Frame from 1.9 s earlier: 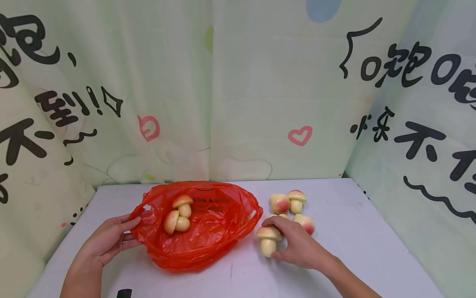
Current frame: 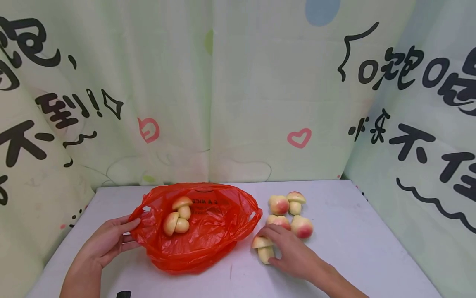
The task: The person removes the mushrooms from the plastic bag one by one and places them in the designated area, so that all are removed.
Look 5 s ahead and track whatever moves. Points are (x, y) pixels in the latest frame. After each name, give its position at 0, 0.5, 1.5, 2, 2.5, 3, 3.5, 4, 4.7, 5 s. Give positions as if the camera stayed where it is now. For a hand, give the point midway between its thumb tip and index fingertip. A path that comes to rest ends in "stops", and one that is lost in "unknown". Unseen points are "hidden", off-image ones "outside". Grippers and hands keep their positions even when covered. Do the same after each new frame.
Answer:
right hand: (268, 246) (273, 245) (270, 241) (253, 229) (238, 217) (222, 209) (212, 206) (199, 206) (190, 207) (190, 208)

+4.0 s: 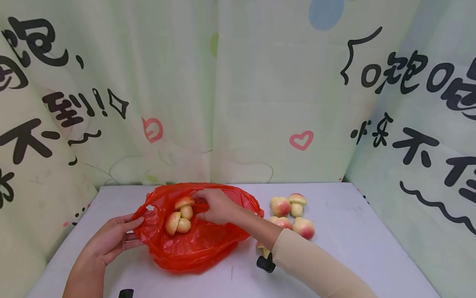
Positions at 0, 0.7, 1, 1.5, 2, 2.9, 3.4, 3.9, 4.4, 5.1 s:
toy mushroom with reddish cap: (185, 207) (185, 208) (184, 207) (184, 209) (186, 210) (190, 210) (193, 212) (194, 212) (197, 213) (205, 211)
right hand: (201, 206) (192, 207) (192, 209) (192, 209) (190, 208) (194, 207) (196, 209) (196, 209) (199, 211) (210, 210)

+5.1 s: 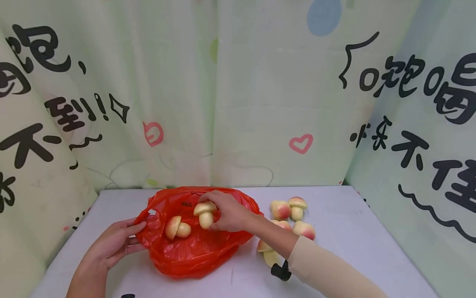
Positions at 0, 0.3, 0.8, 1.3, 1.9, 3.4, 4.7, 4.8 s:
toy mushroom with reddish cap: (205, 214) (211, 210) (225, 212) (243, 217) (256, 224) (288, 240) (294, 252) (294, 253)
right hand: (210, 213) (216, 209) (230, 210) (249, 216) (261, 225) (292, 238) (297, 250) (297, 251)

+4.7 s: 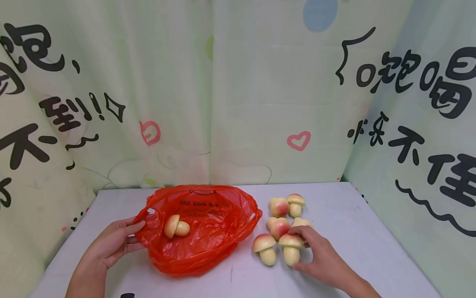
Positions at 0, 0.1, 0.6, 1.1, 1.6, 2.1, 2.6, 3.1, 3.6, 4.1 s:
toy mushroom with reddish cap: (292, 248) (292, 249) (289, 253) (289, 253) (291, 254) (289, 260) stops
right hand: (295, 246) (295, 247) (293, 250) (293, 249) (294, 248) (290, 240) (281, 231) (270, 225) (258, 221) (247, 217)

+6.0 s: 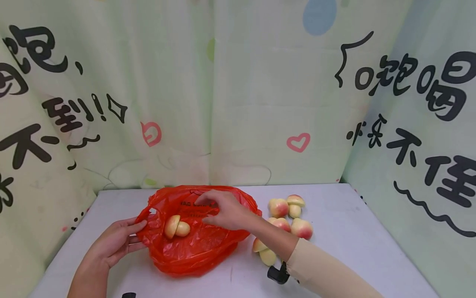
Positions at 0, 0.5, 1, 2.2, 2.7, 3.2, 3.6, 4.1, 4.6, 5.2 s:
toy mushroom with reddish cap: (176, 227) (176, 227) (176, 227) (175, 227) (174, 227) (177, 225) (180, 224) (186, 225) (193, 224) (203, 222)
right hand: (206, 210) (195, 211) (188, 213) (178, 223) (177, 225) (180, 222) (183, 222) (190, 222) (197, 221) (208, 220)

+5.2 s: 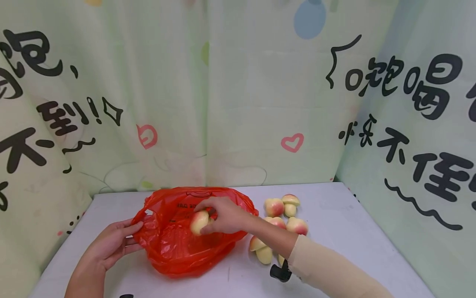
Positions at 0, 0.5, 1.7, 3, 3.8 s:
toy mushroom with reddish cap: (200, 223) (210, 223) (244, 221) (296, 233) (311, 249)
right hand: (205, 220) (215, 221) (250, 217) (300, 230) (314, 246)

